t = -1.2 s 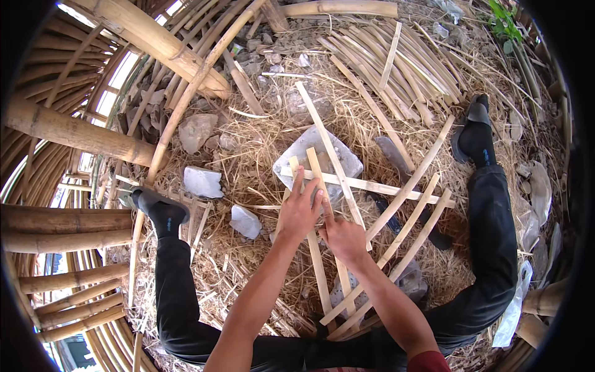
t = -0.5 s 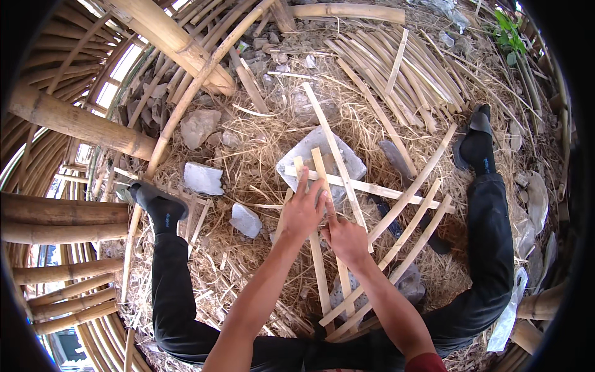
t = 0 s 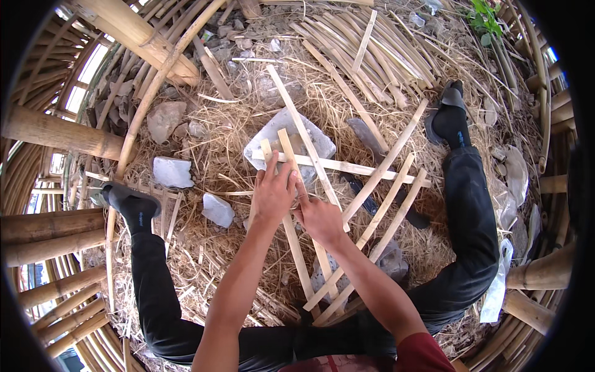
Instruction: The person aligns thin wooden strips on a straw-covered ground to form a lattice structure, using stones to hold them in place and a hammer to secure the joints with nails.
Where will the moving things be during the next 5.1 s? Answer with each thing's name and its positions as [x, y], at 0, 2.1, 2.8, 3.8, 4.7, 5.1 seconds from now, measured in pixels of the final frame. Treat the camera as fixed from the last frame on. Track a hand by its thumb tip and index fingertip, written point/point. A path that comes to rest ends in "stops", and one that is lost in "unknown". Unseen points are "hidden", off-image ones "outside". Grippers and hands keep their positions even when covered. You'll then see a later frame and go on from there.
left hand: [292, 175]/[288, 163] [297, 168]/[292, 159] [298, 159]/[292, 143] [293, 160]/[288, 143] [296, 159]/[286, 135] [296, 160]/[283, 134]
right hand: [295, 211]/[300, 180] [299, 158]/[326, 159] [306, 143]/[332, 140] [390, 273]/[391, 267] [389, 275]/[393, 265] [393, 274]/[397, 266]

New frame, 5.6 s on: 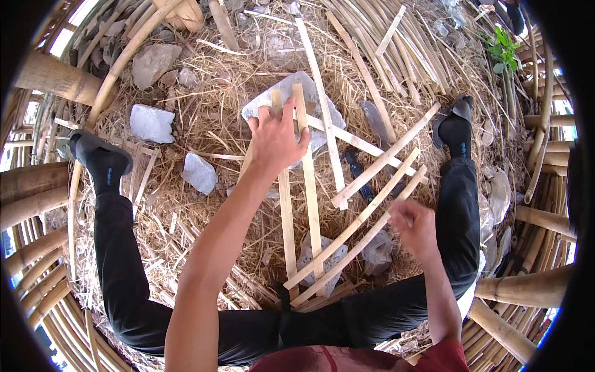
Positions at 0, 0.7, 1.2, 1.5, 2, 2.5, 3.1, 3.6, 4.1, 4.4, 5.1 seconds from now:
claw hammer with black and blue handle: [360, 179] [360, 179] [360, 179] [360, 179] [360, 179] [360, 179] [360, 179] [361, 127] [370, 111] [354, 97] [312, 111]
left hand: [303, 130]/[295, 98] [305, 135]/[298, 100] [305, 133]/[298, 99] [305, 134]/[299, 100] [298, 125]/[301, 114] [303, 120]/[300, 120] [306, 121]/[303, 120] [306, 120]/[303, 119] [305, 120]/[303, 120] [302, 121]/[298, 121] [305, 121]/[303, 119]
right hand: [395, 215]/[394, 212] [322, 118]/[316, 111] [322, 123]/[313, 110] [321, 123]/[313, 111] [313, 120]/[311, 114] [333, 104]/[330, 91] [358, 144]/[365, 150] [372, 112]/[380, 126] [371, 109]/[374, 121] [361, 110]/[363, 124] [331, 127]/[347, 133]

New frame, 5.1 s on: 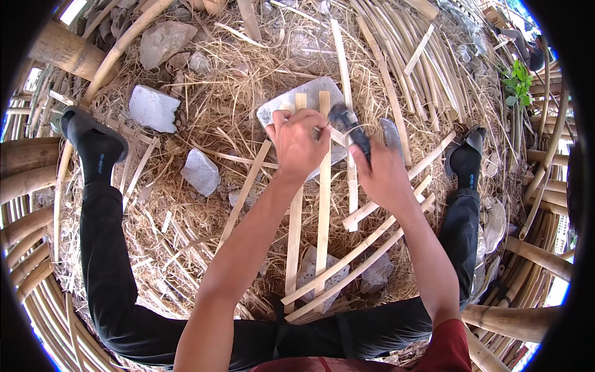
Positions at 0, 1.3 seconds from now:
claw hammer with black and blue handle: [354, 133] [398, 144]
right hand: [357, 144]/[371, 153] [362, 156]/[373, 163]

